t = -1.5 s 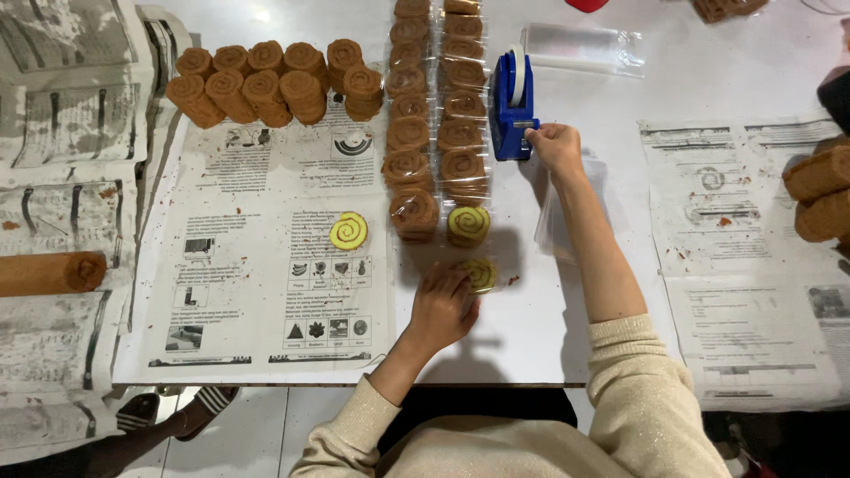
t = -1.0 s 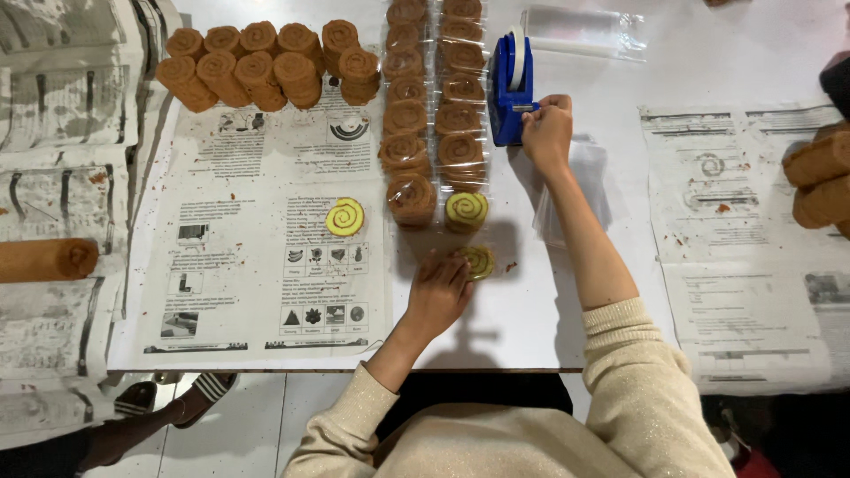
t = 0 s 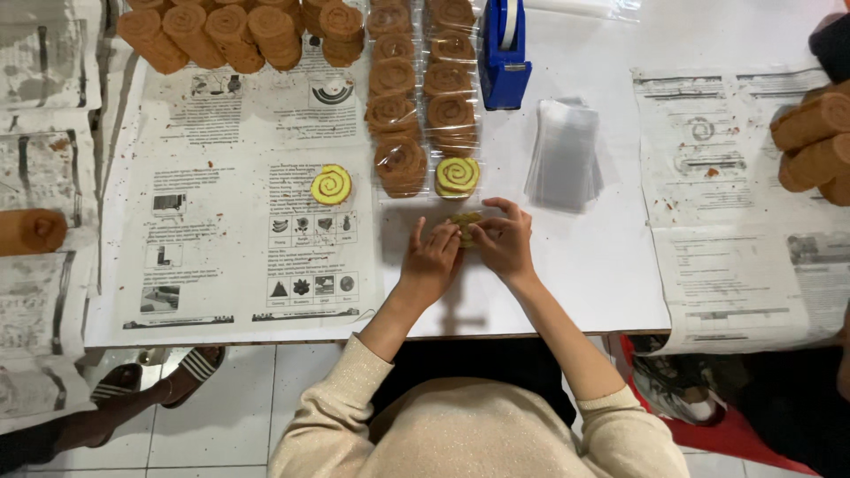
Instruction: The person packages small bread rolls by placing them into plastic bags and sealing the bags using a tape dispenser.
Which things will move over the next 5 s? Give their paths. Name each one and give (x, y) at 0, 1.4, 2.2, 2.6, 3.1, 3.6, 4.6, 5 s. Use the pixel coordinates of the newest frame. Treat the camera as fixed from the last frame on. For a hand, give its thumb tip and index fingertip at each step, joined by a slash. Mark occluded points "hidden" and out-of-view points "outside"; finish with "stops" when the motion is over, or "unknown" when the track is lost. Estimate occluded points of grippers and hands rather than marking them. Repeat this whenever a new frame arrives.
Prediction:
yellow swirl cake slice in clear wrapper: (466, 227) (465, 233) (460, 167) stops
small clear plastic bag: hidden hidden (564, 152) (567, 159) (569, 142) (436, 240) hidden hidden
left hand: (461, 253)/(460, 236) (463, 261)/(462, 250) (456, 249)/(460, 244) (454, 242)/(458, 241) (454, 242)/(459, 235) (412, 245)/(406, 230) (441, 287)/(428, 280) (436, 281)/(428, 271)
right hand: (470, 228)/(474, 226) (476, 229)/(480, 216) (568, 158)/(591, 147) (592, 168)/(601, 171) (578, 150)/(581, 149) (446, 235)/(455, 210) (336, 206)/(326, 176) (333, 220)/(337, 182)

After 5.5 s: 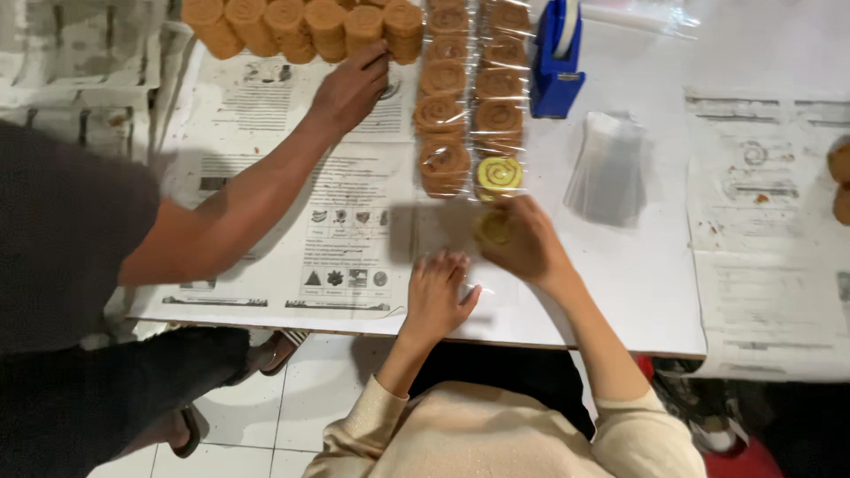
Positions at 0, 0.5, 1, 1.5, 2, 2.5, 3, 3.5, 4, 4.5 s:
yellow swirl cake slice: (494, 228) (492, 262) (497, 261) (495, 262) (496, 260) stops
small clear plastic bag: (465, 272) (481, 283) (488, 278) (493, 278) (494, 267) (492, 253) (495, 254) stops
left hand: (478, 288)/(469, 263) (485, 301)/(469, 271) (489, 327)/(476, 289) (496, 311)/(482, 286) (483, 263)/(479, 260) (474, 235)/(475, 218) (484, 232)/(480, 225) (486, 268)/(495, 262) (491, 270)/(494, 263) (494, 271)/(497, 263)
right hand: (481, 248)/(493, 205) (479, 280)/(501, 234) (492, 287)/(514, 240) (509, 294)/(507, 290) (506, 276)/(508, 263) (484, 294)/(489, 268) (485, 295)/(489, 270) (486, 293)/(489, 271) (497, 287)/(503, 266) (581, 134)/(587, 116)

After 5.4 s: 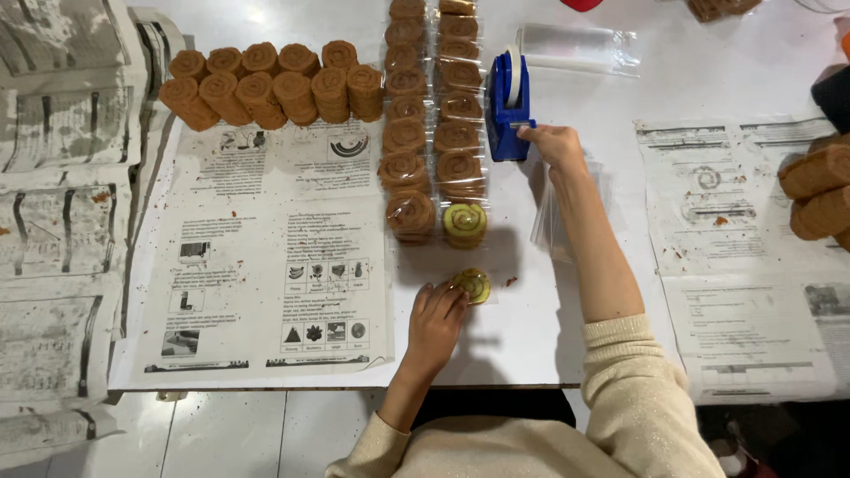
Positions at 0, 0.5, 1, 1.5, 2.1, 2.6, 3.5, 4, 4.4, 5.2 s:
yellow swirl cake slice: (470, 285) (468, 286) (470, 283) (472, 282) (470, 286) (471, 283) (469, 284) (471, 216) (466, 212) (467, 210)
small clear plastic bag: (471, 287) (469, 287) (470, 283) (472, 282) (470, 286) (472, 283) (469, 284) (471, 216) (466, 212) (467, 210)
left hand: (466, 304)/(467, 295) (465, 305)/(465, 297) (467, 302)/(468, 292) (465, 302)/(468, 294) (468, 302)/(466, 295) (468, 302)/(468, 296) (461, 313)/(475, 305) (460, 285)/(450, 246) (456, 272)/(464, 232) (477, 268)/(491, 252)
right hand: (519, 129)/(526, 132) (521, 138)/(524, 139) (487, 274)/(485, 271) (476, 292)/(477, 292) (485, 290)/(485, 292) (476, 297)/(478, 296) (479, 289)/(491, 268) (484, 217)/(505, 199) (482, 209)/(491, 197) (580, 216)/(600, 206)

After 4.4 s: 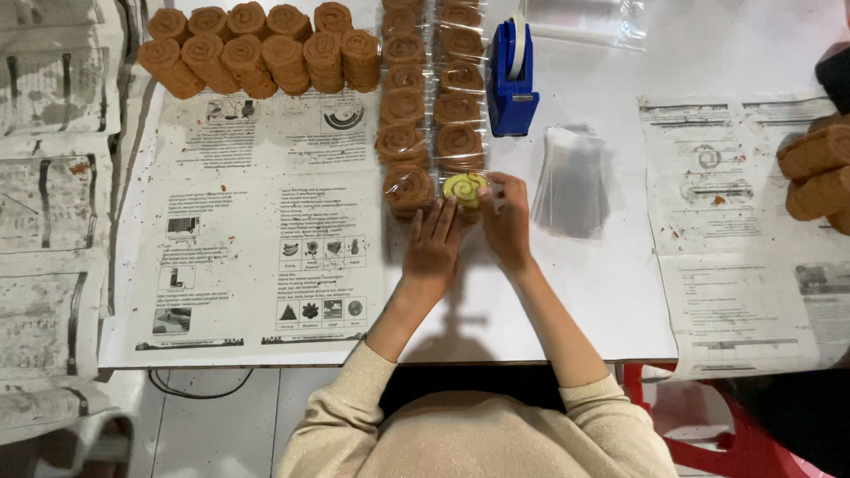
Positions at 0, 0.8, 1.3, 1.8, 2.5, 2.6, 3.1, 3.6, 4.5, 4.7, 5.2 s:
yellow swirl cake slice: (465, 189) (466, 187) (466, 187) (466, 187) (466, 187) (466, 187) (466, 187) (466, 191) (436, 192) (333, 234) (238, 269)
small clear plastic bag: (465, 189) (466, 187) (466, 187) (466, 187) (466, 187) (466, 187) (466, 187) (466, 191) (436, 192) (333, 234) (238, 269)
empty clear plastic bag: hidden (575, 176) (578, 179) (579, 177) (481, 274) (477, 271) (469, 279) hidden hidden hidden hidden
left hand: (452, 250)/(461, 209) (475, 246)/(490, 230) (478, 261)/(493, 248) (478, 267)/(492, 254) (482, 336)/(482, 299) (478, 331)/(478, 295) (461, 323)/(465, 299) (461, 233)/(445, 215) (399, 216)/(386, 197) (323, 231)/(324, 225) (236, 266)/(234, 270)
right hand: (482, 185)/(490, 173) (579, 195)/(600, 184) (579, 194)/(614, 169) (587, 192)/(626, 166) (472, 295)/(509, 255) (474, 294)/(511, 253) (500, 274)/(511, 255) (467, 195)/(492, 206) (442, 190)/(457, 160) (326, 240)/(334, 200) (245, 274)/(261, 220)

